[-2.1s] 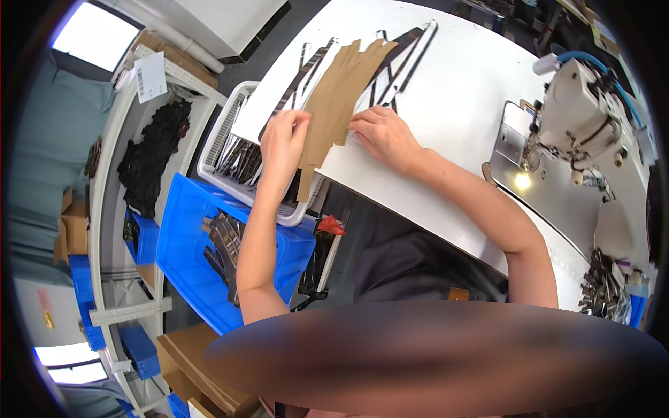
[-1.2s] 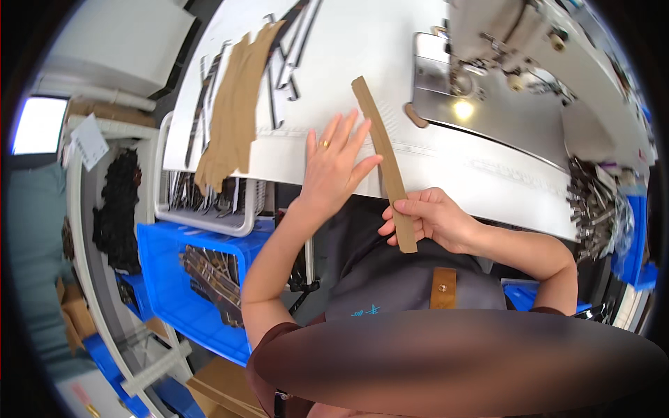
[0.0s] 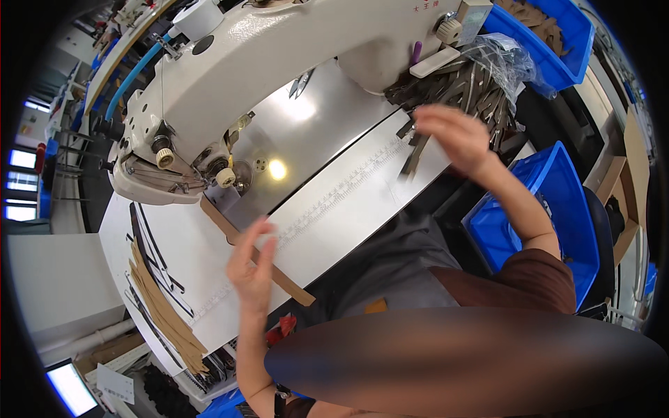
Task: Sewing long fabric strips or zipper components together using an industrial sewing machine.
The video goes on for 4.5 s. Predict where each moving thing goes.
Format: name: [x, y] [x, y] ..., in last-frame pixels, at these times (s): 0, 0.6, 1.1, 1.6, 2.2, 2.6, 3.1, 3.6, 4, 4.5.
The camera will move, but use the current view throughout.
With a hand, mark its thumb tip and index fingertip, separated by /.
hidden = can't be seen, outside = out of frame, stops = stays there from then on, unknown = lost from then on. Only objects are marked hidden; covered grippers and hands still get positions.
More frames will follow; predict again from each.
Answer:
tan fabric strip: [254, 255] [254, 255] [282, 266] [282, 243] [276, 239] [275, 239] [276, 238] [276, 238] [283, 243] [274, 247]
dark olive zipper: [417, 149] [317, 232] [314, 214] [304, 216] [282, 226] [286, 227] [287, 226] [286, 228] [291, 228] [289, 214]
left hand: [275, 244]/[260, 216] [346, 309]/[348, 299] [280, 248]/[253, 219] [269, 210]/[245, 190] [253, 208]/[242, 196] [249, 208]/[242, 199] [250, 207]/[244, 189] [249, 207]/[242, 191] [249, 212]/[244, 201] [150, 314]/[151, 320]
right hand: [431, 127]/[417, 121] [323, 212]/[304, 207] [322, 204]/[293, 189] [293, 176]/[272, 170] [270, 189]/[253, 188] [271, 197]/[260, 194] [272, 198]/[260, 193] [271, 206]/[251, 193] [274, 199]/[252, 189] [273, 192]/[254, 184]

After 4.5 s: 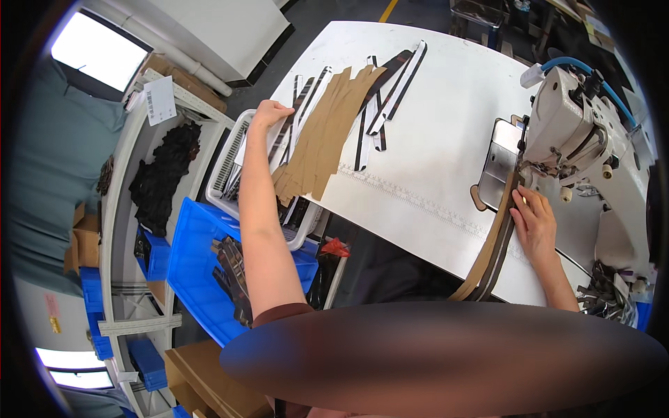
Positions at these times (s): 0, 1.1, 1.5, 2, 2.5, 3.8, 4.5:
dark plaid fabric strip: [290, 119] [449, 244] [439, 246] [480, 234] stops
left hand: [291, 110]/[283, 113] [430, 265]/[459, 243] [436, 248]/[452, 219] [482, 194]/[504, 181] [486, 198]/[505, 181] [495, 193]/[509, 184] [498, 198]/[511, 185]

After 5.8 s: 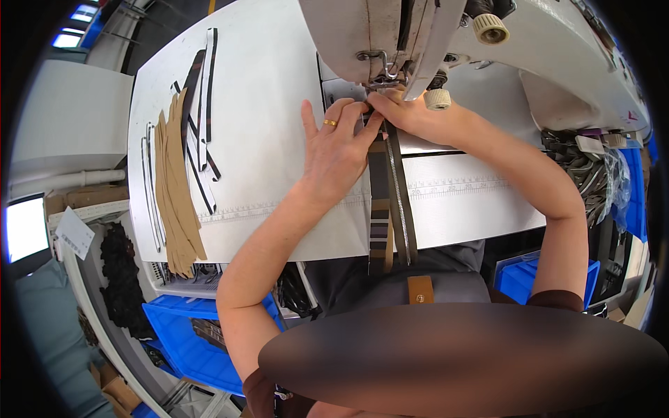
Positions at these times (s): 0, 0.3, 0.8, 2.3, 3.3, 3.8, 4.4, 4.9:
left hand: [358, 139]/[374, 114] [373, 135]/[378, 115] [374, 135]/[376, 113] unknown
right hand: [386, 113]/[378, 100] [405, 105]/[408, 98] [391, 99]/[392, 90] [391, 133]/[389, 105] [393, 128]/[397, 105] [395, 125]/[397, 108] [403, 118]/[397, 102] [403, 116]/[382, 95]

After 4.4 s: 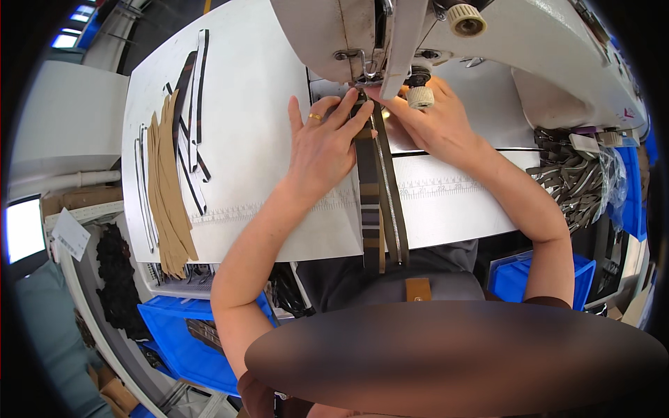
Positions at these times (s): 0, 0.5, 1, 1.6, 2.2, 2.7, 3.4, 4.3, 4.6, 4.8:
tan fabric strip: [382, 217] [382, 223] [375, 201] [375, 201] [378, 211] hidden hidden hidden hidden hidden
dark olive zipper: [386, 176] [387, 178] [387, 180] [392, 194] [389, 194] [391, 192] [389, 176] [387, 176] [385, 174] [383, 170]
dark plaid fabric strip: [369, 180] [370, 181] [356, 181] [358, 191] [366, 191] [375, 188] [377, 181] [374, 179] [373, 177] [372, 173]
left hand: [371, 134]/[369, 102] [372, 134]/[368, 107] [365, 248]/[371, 232] [371, 243]/[382, 228] [351, 245]/[369, 233] [376, 243]/[383, 233] [366, 235]/[386, 225] [361, 141]/[354, 118] [358, 133]/[351, 112] [361, 144]/[355, 121]
right hand: [393, 118]/[386, 102] [393, 116]/[372, 95] [424, 254]/[406, 237] [410, 266]/[402, 257] [405, 269]/[399, 259] [406, 270]/[399, 258] [409, 256]/[397, 240] [413, 256]/[394, 241] [406, 253]/[392, 234] [401, 258]/[391, 238]

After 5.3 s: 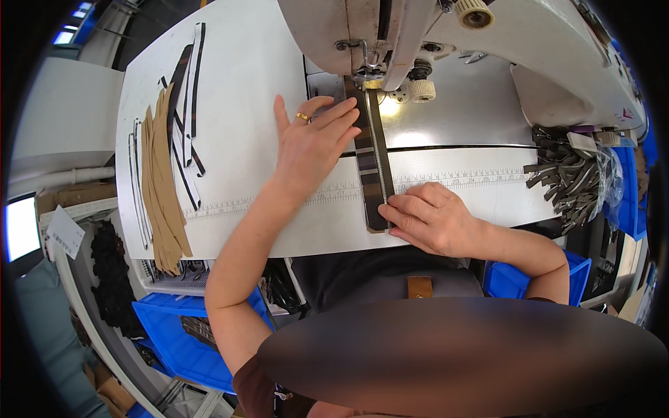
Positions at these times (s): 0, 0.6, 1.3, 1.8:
dark olive zipper: [377, 148] [373, 119] [370, 104] [368, 102]
dark plaid fabric strip: [366, 149] [360, 120] [361, 105] [361, 101]
left hand: [355, 133]/[351, 114] [355, 132]/[352, 107] [355, 131]/[354, 100] [346, 125]/[356, 109]
right hand: [396, 231]/[388, 209] [391, 188]/[379, 165] [379, 141]/[370, 118] [385, 130]/[374, 115]

